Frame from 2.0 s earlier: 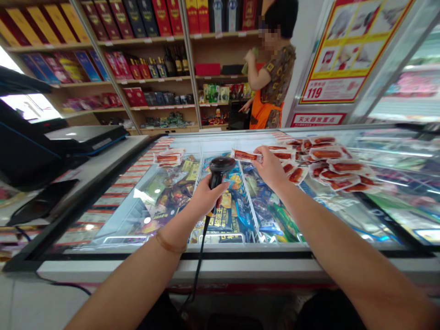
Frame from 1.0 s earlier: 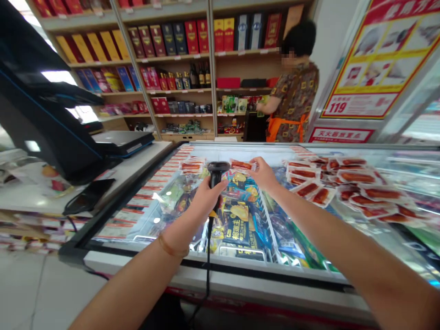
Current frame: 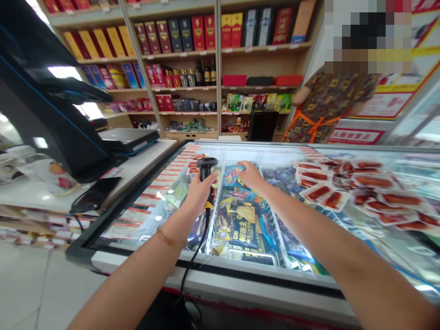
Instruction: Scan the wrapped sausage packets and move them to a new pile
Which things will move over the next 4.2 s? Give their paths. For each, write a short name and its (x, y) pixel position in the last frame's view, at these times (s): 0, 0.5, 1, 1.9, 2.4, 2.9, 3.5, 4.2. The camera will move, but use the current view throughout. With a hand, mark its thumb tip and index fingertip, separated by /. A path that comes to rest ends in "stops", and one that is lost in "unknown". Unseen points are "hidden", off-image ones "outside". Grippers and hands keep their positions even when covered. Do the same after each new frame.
black handheld barcode scanner: (206, 170) (260, 190) (261, 189) (268, 187) (267, 187) (274, 189) (254, 181) (146, 177)
wrapped sausage packet: (316, 193) (316, 193) (312, 191) (296, 172) (294, 173) (295, 172) (281, 172) (201, 159)
left hand: (221, 172)/(212, 176) (275, 196)/(264, 198) (277, 200)/(263, 198) (280, 205)/(269, 201) (279, 204)/(268, 200) (284, 210)/(273, 202) (270, 191)/(258, 191) (161, 178)/(155, 181)
right hand: (239, 172)/(237, 165) (312, 190)/(306, 185) (311, 192)/(311, 188) (293, 176)/(291, 166) (291, 177)/(290, 167) (292, 176)/(291, 167) (285, 178)/(280, 166) (209, 162)/(210, 152)

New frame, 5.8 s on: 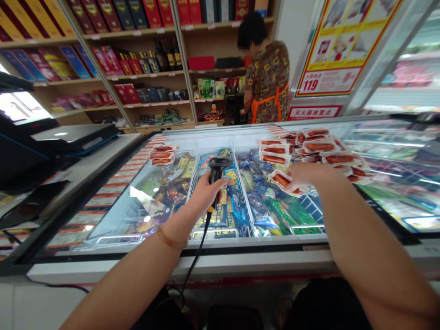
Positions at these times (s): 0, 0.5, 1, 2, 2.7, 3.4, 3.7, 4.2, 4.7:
black handheld barcode scanner: (218, 170) (222, 168) (226, 169) (105, 177) (192, 158) (215, 170) (215, 170) (220, 169) (221, 169)
wrapped sausage packet: hidden (254, 157) (252, 153) (163, 143) (162, 147) stops
wrapped sausage packet: (274, 159) (274, 159) (274, 159) (274, 159) (274, 159) (251, 162) (250, 162) (246, 153) (245, 151)
left hand: (231, 178)/(222, 181) (233, 181)/(224, 182) (236, 184)/(229, 183) (122, 174)/(119, 179) (205, 162)/(200, 167) (229, 178)/(222, 180) (228, 178)/(221, 180) (231, 182)/(222, 183) (232, 184)/(222, 185)

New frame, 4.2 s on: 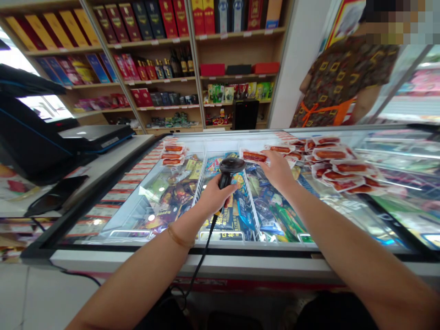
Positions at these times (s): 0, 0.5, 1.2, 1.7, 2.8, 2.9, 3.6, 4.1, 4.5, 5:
black handheld barcode scanner: (229, 171) (230, 172) (137, 156) (131, 159) (228, 171) (229, 172) (235, 172) (231, 171) (176, 163) (105, 178)
wrapped sausage packet: (254, 157) (254, 155) (193, 138) (171, 149) (171, 149) (171, 149) (171, 149) (171, 149) (171, 149) hidden
wrapped sausage packet: hidden hidden hidden hidden (263, 166) (264, 167) (259, 155) (257, 155) (218, 157) (169, 169)
left hand: (239, 185)/(231, 185) (240, 186)/(231, 187) (154, 161)/(149, 166) (147, 161)/(144, 166) (241, 180)/(233, 180) (241, 181)/(233, 181) (246, 185)/(238, 184) (243, 181)/(235, 181) (190, 167)/(185, 171) (124, 177)/(119, 180)
right hand: (259, 161)/(258, 154) (259, 160)/(258, 152) (198, 141)/(202, 135) unknown

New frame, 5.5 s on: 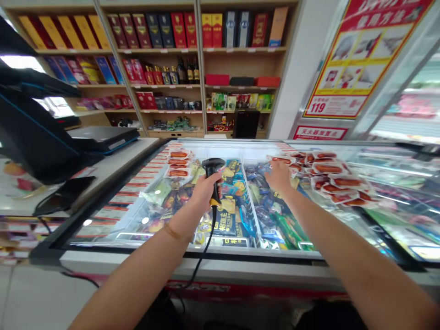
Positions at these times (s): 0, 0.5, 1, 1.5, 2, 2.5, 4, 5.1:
black handheld barcode scanner: (212, 171) (231, 182) (238, 180) (240, 179) (239, 180) (175, 173) (236, 175) (242, 175)
wrapped sausage packet: (280, 160) (274, 168) (264, 165) (260, 165) (260, 166) (213, 161) (186, 166) (186, 166)
wrapped sausage packet: hidden hidden hidden hidden hidden (275, 165) (274, 167) (263, 163)
left hand: (223, 174)/(217, 177) (244, 188)/(237, 189) (250, 191)/(240, 193) (252, 193)/(242, 192) (249, 192)/(241, 192) (190, 176)/(184, 179) (248, 181)/(241, 183) (253, 190)/(245, 186)
right hand: (266, 173)/(268, 164) (278, 171)/(277, 172) (275, 166)/(272, 171) (272, 167)/(268, 169) (271, 168)/(268, 169) (225, 161)/(225, 168) (276, 172)/(277, 165) (267, 169)/(260, 160)

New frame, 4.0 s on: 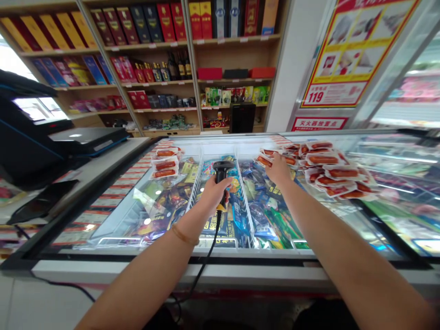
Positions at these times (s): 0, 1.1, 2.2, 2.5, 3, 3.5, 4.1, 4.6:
black handheld barcode scanner: (221, 171) (228, 171) (150, 167) (98, 181) (169, 170) (230, 175) (225, 174) (221, 173)
wrapped sausage packet: (265, 161) (251, 157) (193, 158) (159, 165) (163, 169) stops
wrapped sausage packet: (288, 160) (288, 160) (288, 160) (288, 160) (288, 160) (288, 160) (277, 160) (253, 167)
left hand: (234, 177)/(228, 180) (239, 186)/(232, 183) (168, 166)/(162, 172) (120, 178)/(116, 183) (183, 171)/(178, 175) (243, 182)/(235, 184) (237, 182)/(231, 182) (234, 180)/(228, 181)
right hand: (268, 166)/(270, 158) (257, 163)/(250, 154) (204, 163)/(196, 158) (173, 167)/(162, 163) (217, 166)/(215, 159) (273, 164)/(275, 161) (279, 163)/(283, 158) (259, 173)/(255, 169)

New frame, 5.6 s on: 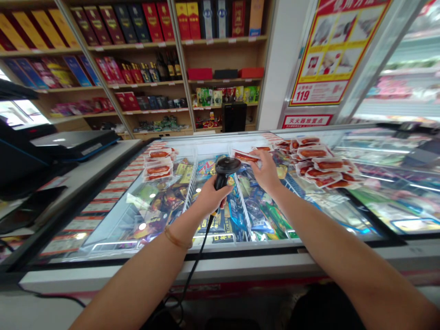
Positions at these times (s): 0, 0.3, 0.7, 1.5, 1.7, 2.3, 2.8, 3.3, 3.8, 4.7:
black handheld barcode scanner: (224, 171) (224, 171) (222, 170) (83, 180) (84, 181) (207, 163) (216, 171) (227, 173) stops
wrapped sausage packet: (246, 158) (244, 158) (246, 157) (159, 159) (155, 164) stops
wrapped sausage packet: (263, 148) (263, 148) (263, 148) (263, 148) (263, 148) (260, 150) (253, 158) (251, 156) (249, 155) (253, 165)
left hand: (235, 187)/(229, 183) (234, 187)/(229, 183) (233, 185)/(227, 181) (106, 180)/(100, 182) (106, 182)/(101, 184) (220, 166)/(214, 170) (229, 178)/(222, 180) (236, 189)/(228, 186) (237, 190)/(230, 186) (235, 187)/(226, 184)
right hand: (251, 161)/(249, 155) (252, 162)/(249, 155) (252, 162)/(250, 155) (168, 159)/(164, 154) (173, 161)/(170, 157) (261, 150)/(262, 146) (251, 159)/(255, 156) (257, 162)/(250, 155) (256, 160)/(248, 153) (258, 167)/(251, 158)

